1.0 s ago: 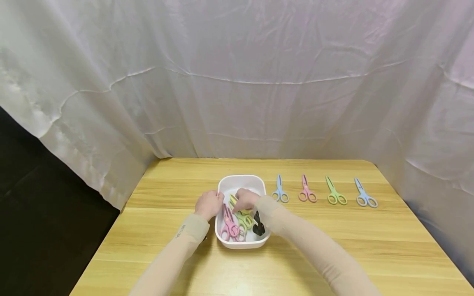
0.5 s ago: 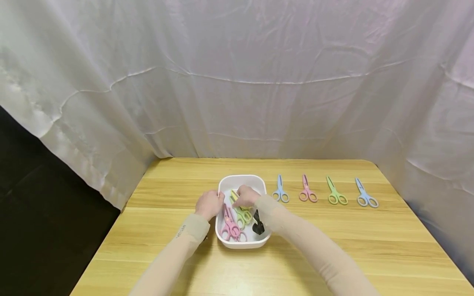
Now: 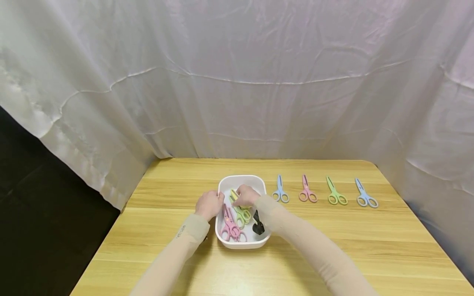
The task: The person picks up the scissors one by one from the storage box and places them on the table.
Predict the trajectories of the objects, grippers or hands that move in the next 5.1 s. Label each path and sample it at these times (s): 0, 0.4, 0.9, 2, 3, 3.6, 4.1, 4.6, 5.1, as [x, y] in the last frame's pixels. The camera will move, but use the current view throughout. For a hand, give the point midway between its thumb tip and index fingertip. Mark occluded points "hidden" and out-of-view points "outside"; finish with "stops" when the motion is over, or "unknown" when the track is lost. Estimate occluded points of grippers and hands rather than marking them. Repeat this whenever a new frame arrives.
yellow scissors: [241, 206] [240, 197] [239, 194] [243, 197] [245, 196] [244, 193] [247, 191] [253, 192] [261, 194]
right hand: [236, 202] [237, 200] [238, 195] [237, 186] [239, 186] [238, 186] [242, 186] [248, 186] [255, 187]

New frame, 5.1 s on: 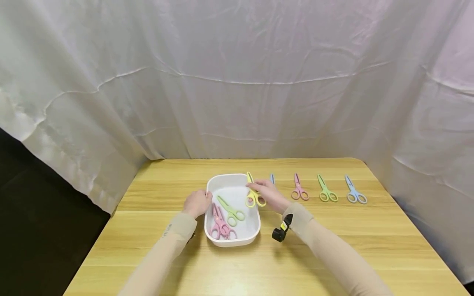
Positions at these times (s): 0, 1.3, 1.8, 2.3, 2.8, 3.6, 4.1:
yellow scissors: [253, 193] [272, 208] [274, 218] [275, 225] [277, 228] [278, 232] [277, 232]
right hand: [248, 187] [271, 203] [273, 212] [274, 218] [276, 222] [279, 225] [279, 226]

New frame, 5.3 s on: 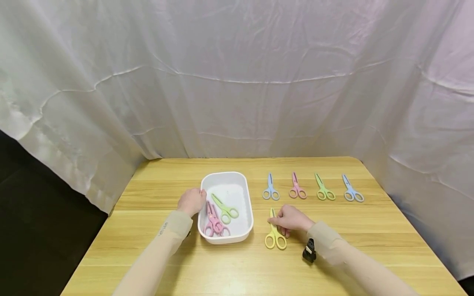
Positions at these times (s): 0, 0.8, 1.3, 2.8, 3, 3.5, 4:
right hand: [276, 226] [275, 225] [275, 225] [237, 195] [231, 193] [222, 189] [217, 186]

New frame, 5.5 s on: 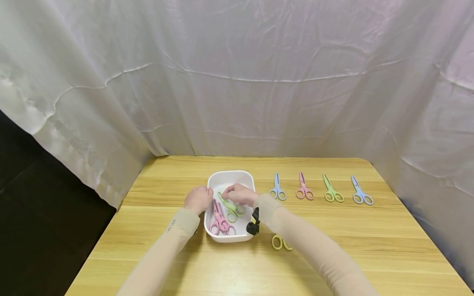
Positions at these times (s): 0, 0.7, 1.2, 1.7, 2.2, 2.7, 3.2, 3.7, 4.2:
right hand: [224, 198] [225, 204] [225, 208] [225, 210] [228, 213] [228, 213] [229, 213] [229, 212] [227, 208]

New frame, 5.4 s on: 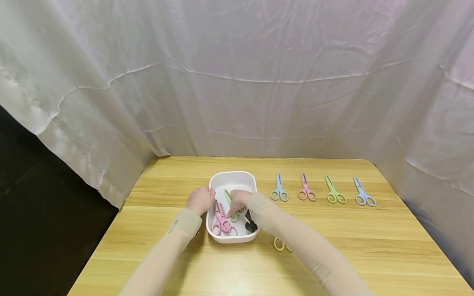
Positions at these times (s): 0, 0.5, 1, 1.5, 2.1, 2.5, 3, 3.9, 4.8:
light green scissors: [234, 209] [234, 208] [234, 207] [232, 203] [233, 197] [234, 195] [235, 193] [238, 188] [248, 186]
right hand: [231, 211] [232, 209] [233, 207] [233, 203] [232, 196] [231, 193] [233, 190] [237, 184] [246, 183]

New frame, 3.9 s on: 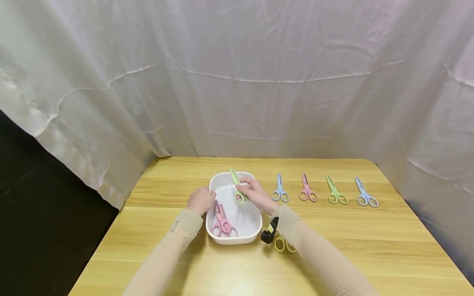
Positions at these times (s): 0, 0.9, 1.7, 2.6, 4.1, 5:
light green scissors: [238, 188] [248, 187] [269, 191] [291, 198] [306, 218] [311, 227]
right hand: [237, 185] [246, 183] [267, 188] [289, 195] [305, 214] [312, 222]

